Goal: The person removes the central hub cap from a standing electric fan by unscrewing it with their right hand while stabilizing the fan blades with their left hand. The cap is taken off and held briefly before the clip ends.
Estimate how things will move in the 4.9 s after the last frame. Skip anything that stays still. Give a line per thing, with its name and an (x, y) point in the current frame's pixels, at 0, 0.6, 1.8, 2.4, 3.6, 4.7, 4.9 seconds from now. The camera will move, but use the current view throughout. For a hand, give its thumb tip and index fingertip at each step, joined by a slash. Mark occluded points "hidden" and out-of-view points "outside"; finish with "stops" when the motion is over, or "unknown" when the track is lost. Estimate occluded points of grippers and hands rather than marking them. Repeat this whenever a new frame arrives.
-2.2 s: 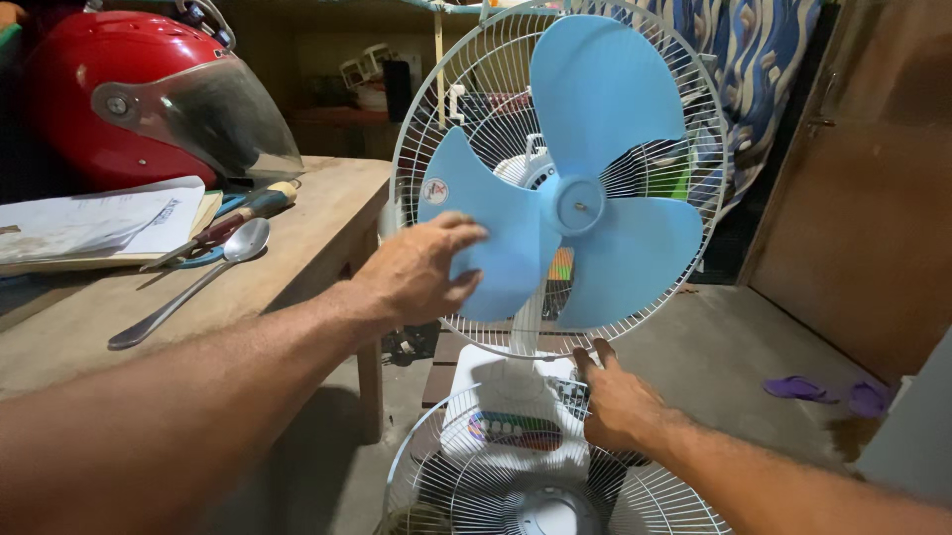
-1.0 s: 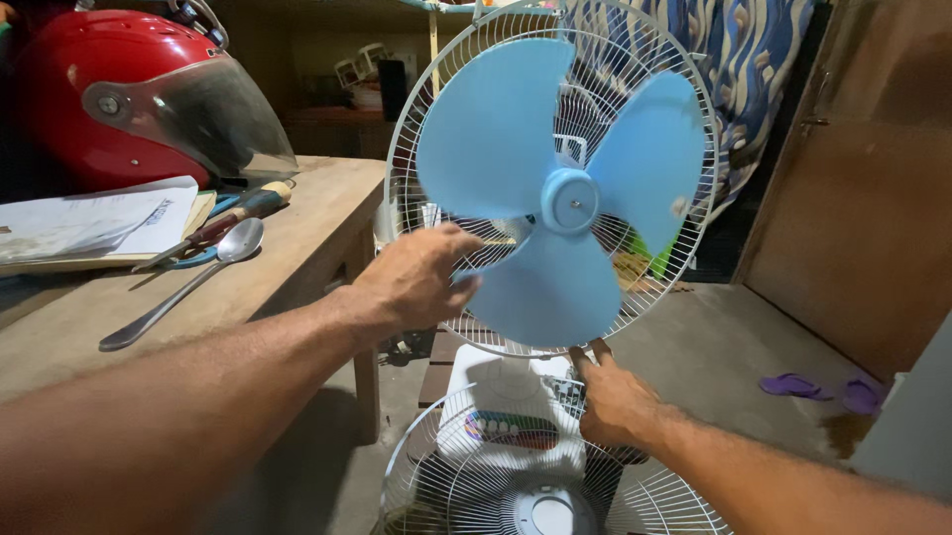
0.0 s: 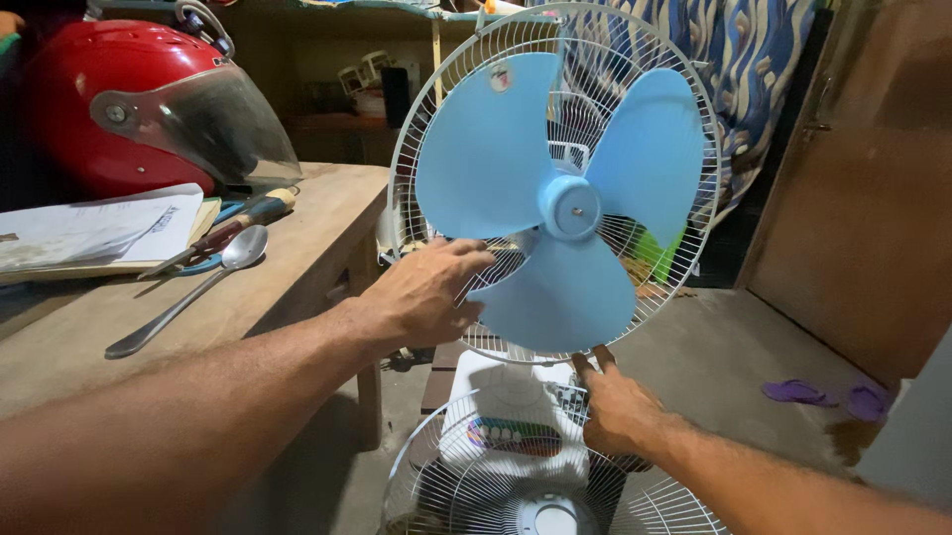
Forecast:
left hand: (479, 311)/(492, 260) (484, 277)/(489, 231) (483, 273)/(479, 235) (470, 263)/(440, 182) (491, 286)/(467, 262) (484, 299)/(456, 277) (479, 318)/(452, 311)
right hand: (607, 429)/(580, 350) (608, 428)/(584, 349) (604, 424)/(594, 364) (600, 424)/(594, 384) (600, 423)/(589, 368) (595, 426)/(581, 351) (578, 436)/(586, 358)

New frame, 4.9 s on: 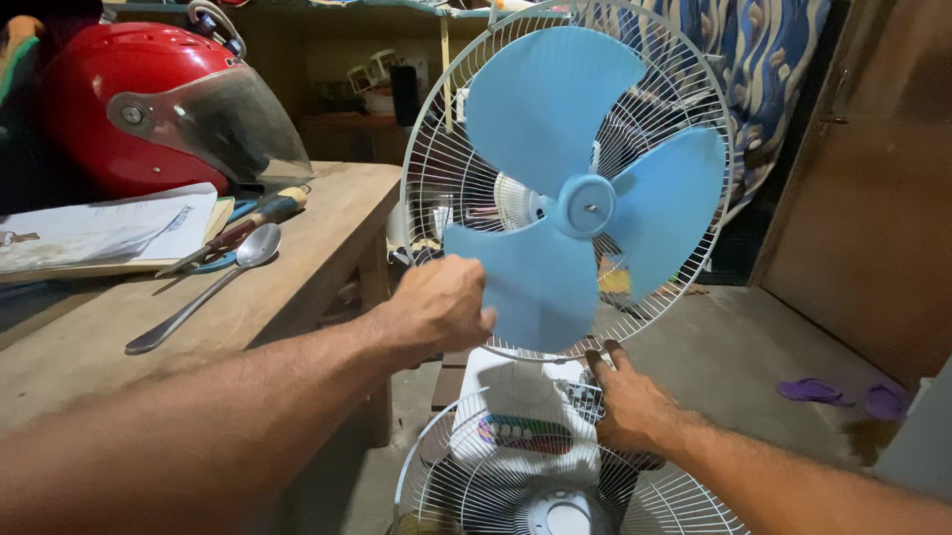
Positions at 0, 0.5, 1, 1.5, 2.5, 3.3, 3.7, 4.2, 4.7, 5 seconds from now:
light blue three-blade fan propeller: (585, 205) (583, 207) (581, 207) (583, 206) (580, 205) (587, 205) (588, 208) (565, 203) (576, 204) (575, 204)
white round fan hub cap: hidden hidden hidden hidden hidden hidden hidden (633, 299) (607, 208) (588, 201)
left hand: (490, 317)/(463, 310) (492, 303)/(487, 269) (485, 317)/(466, 293) (469, 295)/(456, 237) (484, 300)/(474, 275) (494, 298)/(497, 239) (500, 341)/(492, 324) (511, 282)/(506, 254) (469, 234)/(431, 170) (465, 240)/(437, 179)
right hand: (590, 436)/(597, 357) (599, 433)/(596, 353) (619, 433)/(596, 350) (611, 428)/(595, 353) (615, 430)/(600, 357) (596, 435)/(600, 353) (607, 434)/(603, 357) (600, 267)/(608, 276) (586, 213)/(601, 199) (573, 217)/(601, 182)

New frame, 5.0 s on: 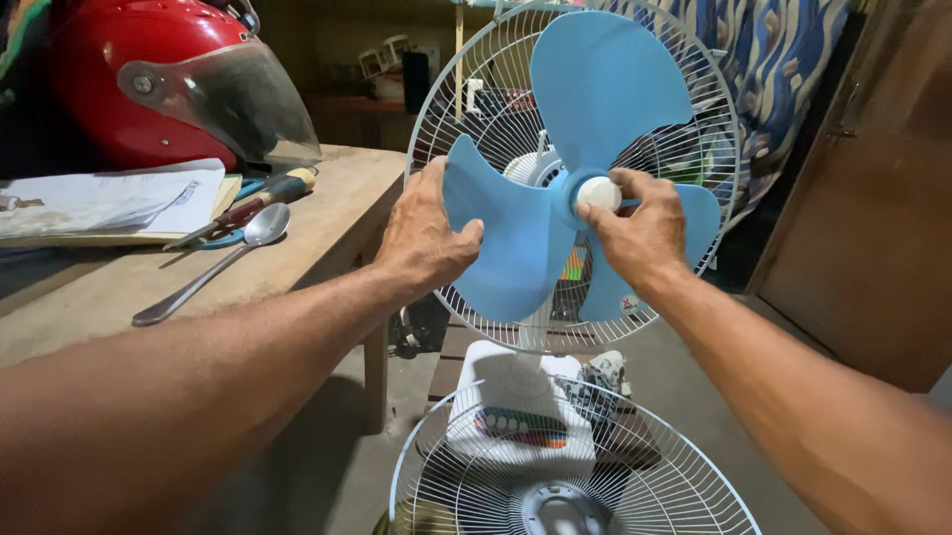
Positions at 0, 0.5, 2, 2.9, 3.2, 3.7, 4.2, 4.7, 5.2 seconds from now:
left hand: (475, 228)/(449, 165) (470, 233)/(437, 193) (458, 233)/(453, 217) (458, 232)/(450, 210) (459, 233)/(453, 212) (458, 233)/(449, 209) (459, 234)/(452, 211) (458, 234)/(450, 210) (456, 235)/(450, 218)
right hand: (582, 211)/(612, 178) (589, 216)/(607, 198) (586, 203)/(605, 182) (596, 215)/(593, 182) (589, 192)/(612, 177) (588, 197)/(615, 188) (590, 204)/(616, 178) (588, 208)/(614, 187) (586, 193)/(610, 226)

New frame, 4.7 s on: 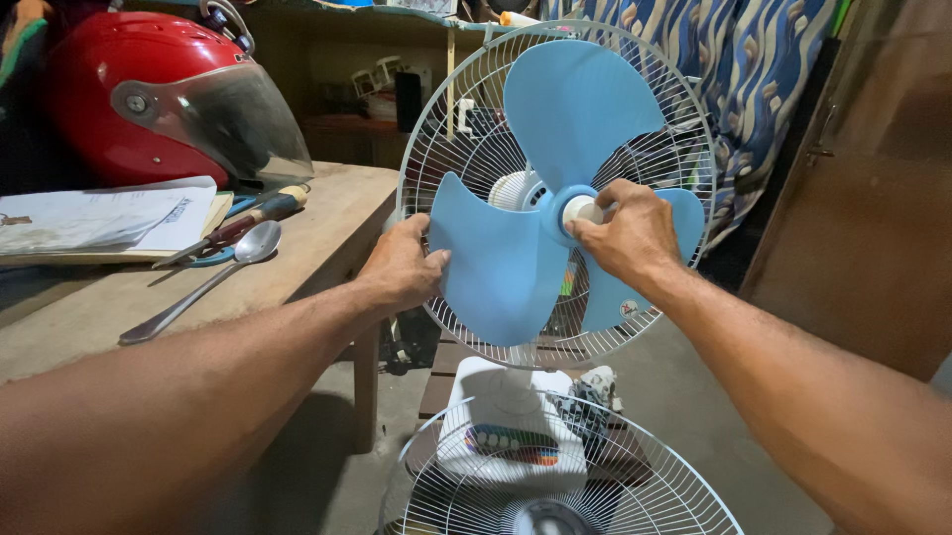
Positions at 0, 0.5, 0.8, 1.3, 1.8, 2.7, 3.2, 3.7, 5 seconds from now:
right hand: (574, 227)/(598, 206) (572, 213)/(596, 245) (570, 215)/(603, 216) (571, 217)/(601, 228) (575, 223)/(600, 208) (562, 220)/(607, 196) (576, 194)/(595, 229) (570, 213)/(602, 221) (572, 235)/(602, 194)

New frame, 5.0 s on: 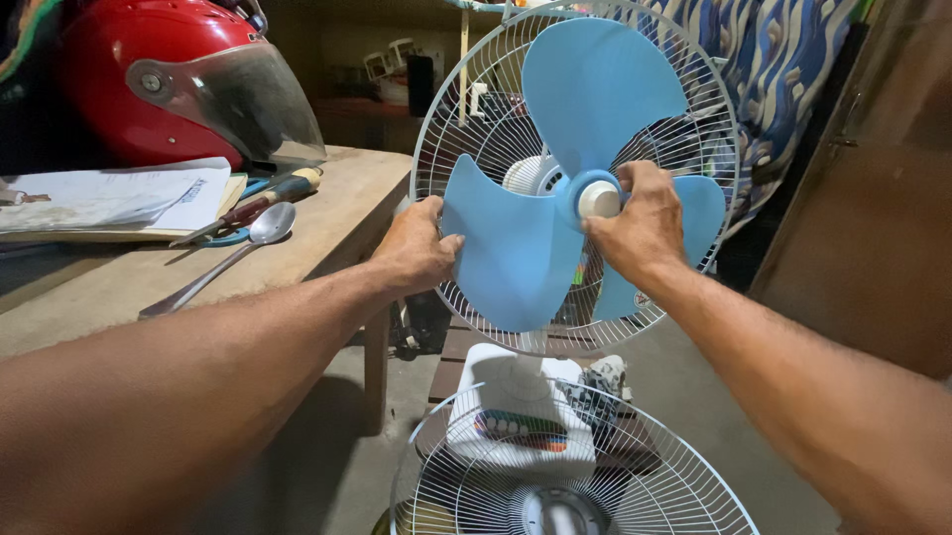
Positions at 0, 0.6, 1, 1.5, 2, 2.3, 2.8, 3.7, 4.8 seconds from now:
right hand: (588, 222)/(620, 181) (587, 222)/(622, 173) (591, 215)/(609, 184) (590, 209)/(614, 200) (583, 211)/(621, 201) (591, 214)/(612, 183) (593, 216)/(617, 188) (591, 217)/(618, 192) (590, 203)/(618, 218)

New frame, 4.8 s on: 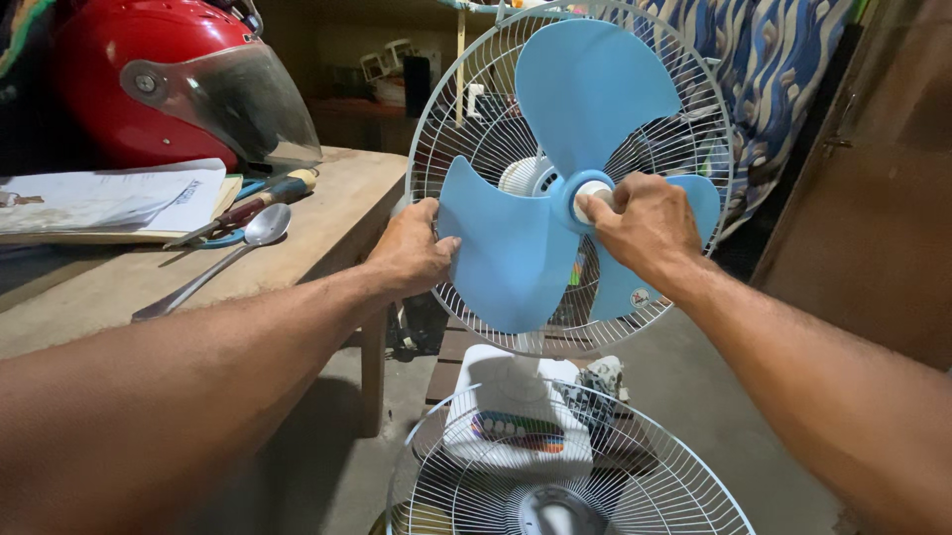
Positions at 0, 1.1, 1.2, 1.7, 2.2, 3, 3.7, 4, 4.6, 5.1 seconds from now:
right hand: (586, 204)/(614, 219) (591, 178)/(615, 224) (598, 178)/(622, 234) (585, 199)/(613, 228) (589, 219)/(608, 175) (579, 199)/(616, 238) (584, 185)/(607, 241) (577, 228)/(614, 186) (584, 190)/(610, 233) (602, 187)/(629, 250)

